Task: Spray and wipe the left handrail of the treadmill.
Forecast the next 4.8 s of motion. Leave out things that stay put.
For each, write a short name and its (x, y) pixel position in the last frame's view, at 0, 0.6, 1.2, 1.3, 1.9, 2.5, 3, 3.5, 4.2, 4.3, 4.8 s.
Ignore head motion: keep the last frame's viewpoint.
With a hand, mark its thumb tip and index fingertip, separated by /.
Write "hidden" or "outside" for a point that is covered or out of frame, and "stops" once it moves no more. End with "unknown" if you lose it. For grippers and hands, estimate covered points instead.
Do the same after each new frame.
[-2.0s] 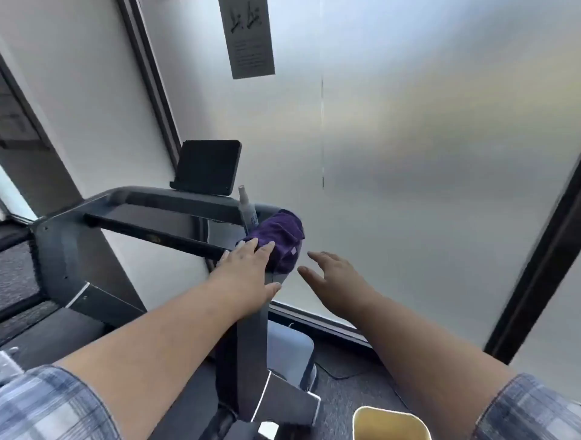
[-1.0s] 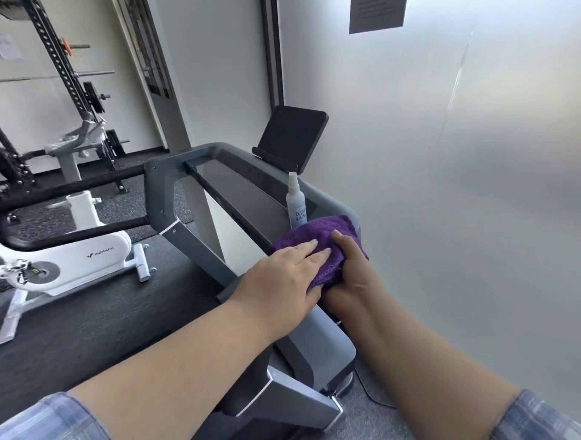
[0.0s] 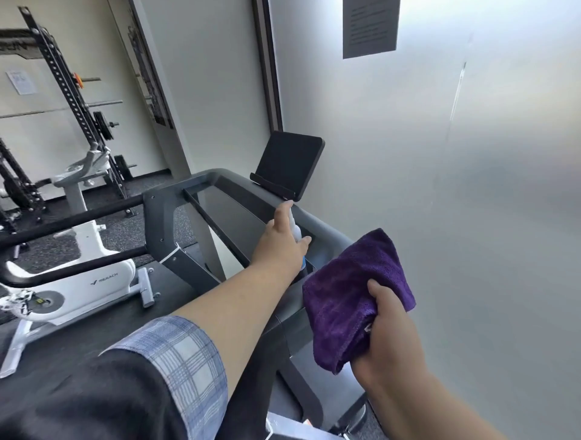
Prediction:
purple towel: (352, 295) (319, 299) (202, 332) (195, 326) (131, 417) outside outside outside outside outside outside
small white spray bottle: (296, 236) (260, 247) (51, 429) outside outside outside outside outside outside outside outside
left hand: (307, 235)/(288, 199) (271, 244)/(239, 194) (57, 422)/(6, 369) outside outside outside outside outside outside outside unknown
right hand: (364, 282)/(355, 272) (329, 279)/(321, 274) (215, 317)/(205, 319) (202, 334)/(190, 345) outside/(97, 395) outside/(106, 398) outside outside outside outside outside

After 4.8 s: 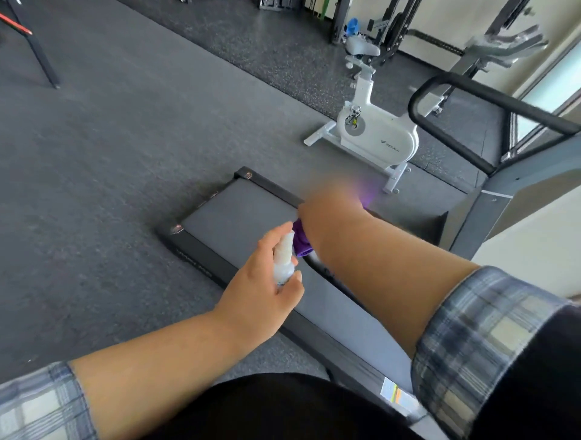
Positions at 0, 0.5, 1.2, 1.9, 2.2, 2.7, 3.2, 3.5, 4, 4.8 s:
purple towel: (304, 234) (298, 219) (354, 214) (374, 238) (343, 218) (401, 248) (450, 282) (404, 246) (530, 317) (548, 332)
small white spray bottle: (282, 269) (267, 259) (263, 273) (249, 279) (284, 292) (286, 291) (310, 293) (315, 296) (434, 360) outside
left hand: (299, 276)/(293, 228) (283, 277)/(289, 228) (280, 290)/(291, 241) (263, 296)/(273, 248) (299, 313)/(313, 264) (297, 310)/(314, 269) (319, 311)/(346, 270) (320, 313)/(353, 275) (427, 379)/(490, 351) outside
right hand: (313, 237)/(316, 222) (310, 239)/(306, 206) (308, 225)/(311, 210) (370, 258)/(398, 210) (340, 236)/(358, 193) (374, 218)/(402, 212) (465, 255)/(469, 261) (398, 221)/(403, 236) (561, 306)/(547, 300) (546, 353)/(573, 309)

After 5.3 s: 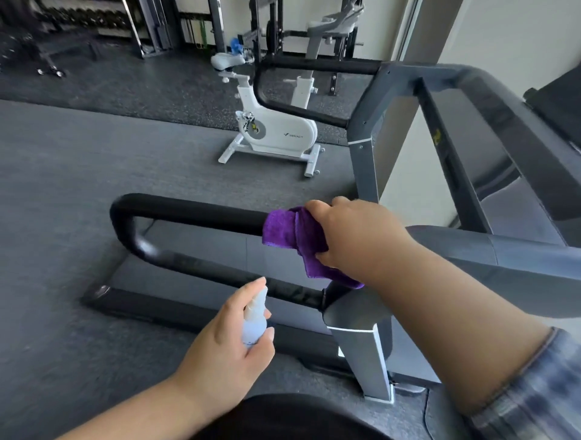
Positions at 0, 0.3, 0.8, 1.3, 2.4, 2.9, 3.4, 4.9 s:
purple towel: (304, 238) (284, 235) (283, 234) (236, 226) (162, 192) (140, 224) (119, 254) (201, 213)
small white spray bottle: (254, 327) (275, 318) (245, 321) (216, 315) (64, 282) (39, 274) outside (148, 255)
left hand: (273, 339)/(269, 284) (293, 329)/(292, 280) (263, 326)/(256, 274) (234, 320)/(227, 273) (93, 288)/(66, 243) (66, 280)/(36, 236) (22, 270)/outside (164, 269)/(167, 224)
right hand: (315, 250)/(310, 206) (299, 249)/(293, 202) (297, 243)/(302, 212) (250, 235)/(255, 206) (134, 212)/(129, 202) unknown

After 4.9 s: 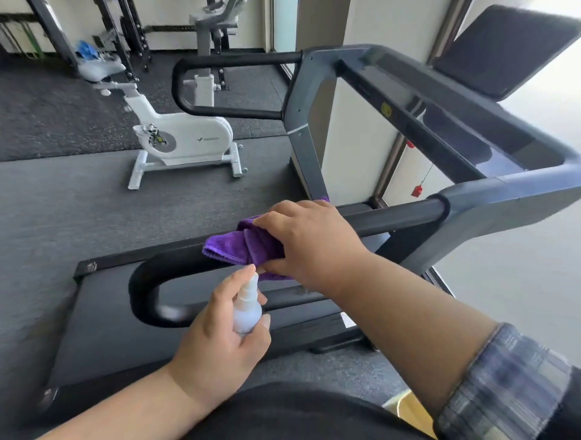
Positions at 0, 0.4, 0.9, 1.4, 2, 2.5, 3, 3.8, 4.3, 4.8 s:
purple towel: (254, 245) (382, 217) (309, 237) (164, 267) (166, 287) (123, 276) (315, 228) (362, 270) (384, 311) (393, 313)
small white spray bottle: (246, 313) (318, 309) (256, 337) (94, 376) (29, 414) (68, 396) (271, 317) (360, 244) (385, 219) (366, 220)
left hand: (266, 320)/(254, 270) (333, 317)/(325, 267) (275, 337)/(254, 289) (123, 374)/(94, 323) (66, 410)/(39, 353) (112, 396)/(78, 344) (293, 326)/(287, 275) (370, 244)/(375, 194) (387, 221)/(396, 188) (368, 226)/(377, 184)
right hand: (259, 270)/(260, 222) (387, 246)/(379, 197) (310, 258)/(304, 212) (169, 282)/(152, 240) (140, 341)/(142, 330) (140, 297)/(131, 277) (328, 256)/(326, 213) (375, 298)/(366, 258) (405, 317)/(382, 289) (410, 316)/(389, 288)

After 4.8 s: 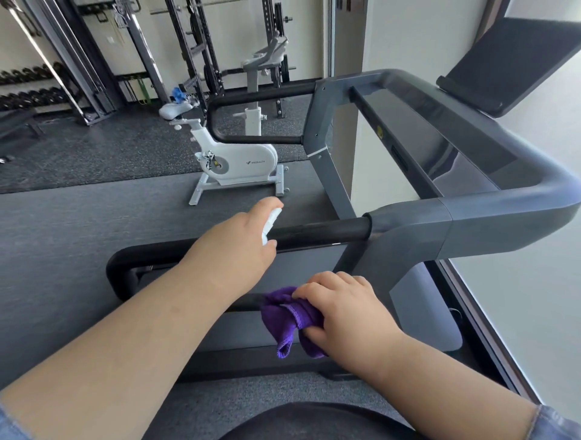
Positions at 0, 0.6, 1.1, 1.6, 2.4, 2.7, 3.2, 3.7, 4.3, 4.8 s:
purple towel: (290, 319) (215, 340) (137, 358) (122, 340) (311, 307) (382, 230) (314, 216) (308, 229) (307, 230) (289, 234)
small white spray bottle: (268, 232) (185, 258) (95, 264) (97, 266) (236, 273) (275, 289) (261, 296) (270, 302) (273, 307) (256, 315)
left hand: (273, 237)/(277, 201) (191, 261)/(188, 234) (101, 267)/(95, 239) (107, 270)/(103, 238) (253, 278)/(252, 237) (294, 293)/(293, 249) (281, 298)/(274, 257) (290, 305)/(284, 262) (293, 310)/(286, 266) (277, 319)/(270, 274)
right hand: (306, 325)/(294, 297) (233, 346)/(219, 316) (148, 362)/(140, 334) (132, 345)/(132, 315) (340, 283)/(325, 283) (407, 235)/(386, 223) (280, 214)/(291, 212) (317, 262)/(308, 214) (331, 256)/(314, 211) (278, 217)/(307, 217)

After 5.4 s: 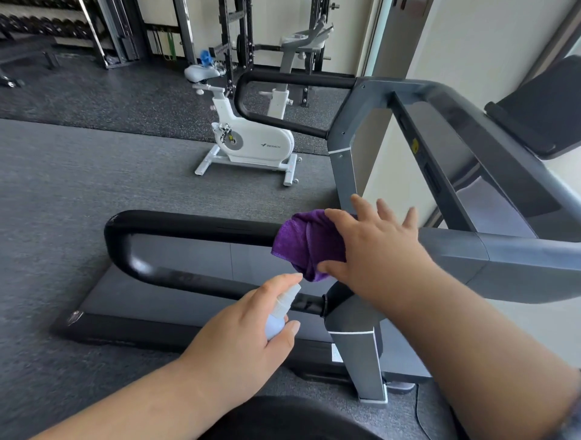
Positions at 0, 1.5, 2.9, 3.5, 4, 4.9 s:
purple towel: (310, 243) (283, 232) (306, 234) (202, 224) (141, 210) (106, 250)
small white spray bottle: (276, 320) (289, 324) (253, 307) (151, 294) (58, 284) outside
left hand: (298, 330)/(306, 280) (313, 332)/(317, 284) (278, 313)/(278, 264) (181, 298)/(175, 249) (93, 286)/(76, 241) (1, 277)/outside
right hand: (312, 266)/(329, 212) (296, 253)/(289, 221) (317, 256)/(316, 228) (205, 242)/(209, 213) (127, 223)/(127, 209) (96, 260)/(105, 233)

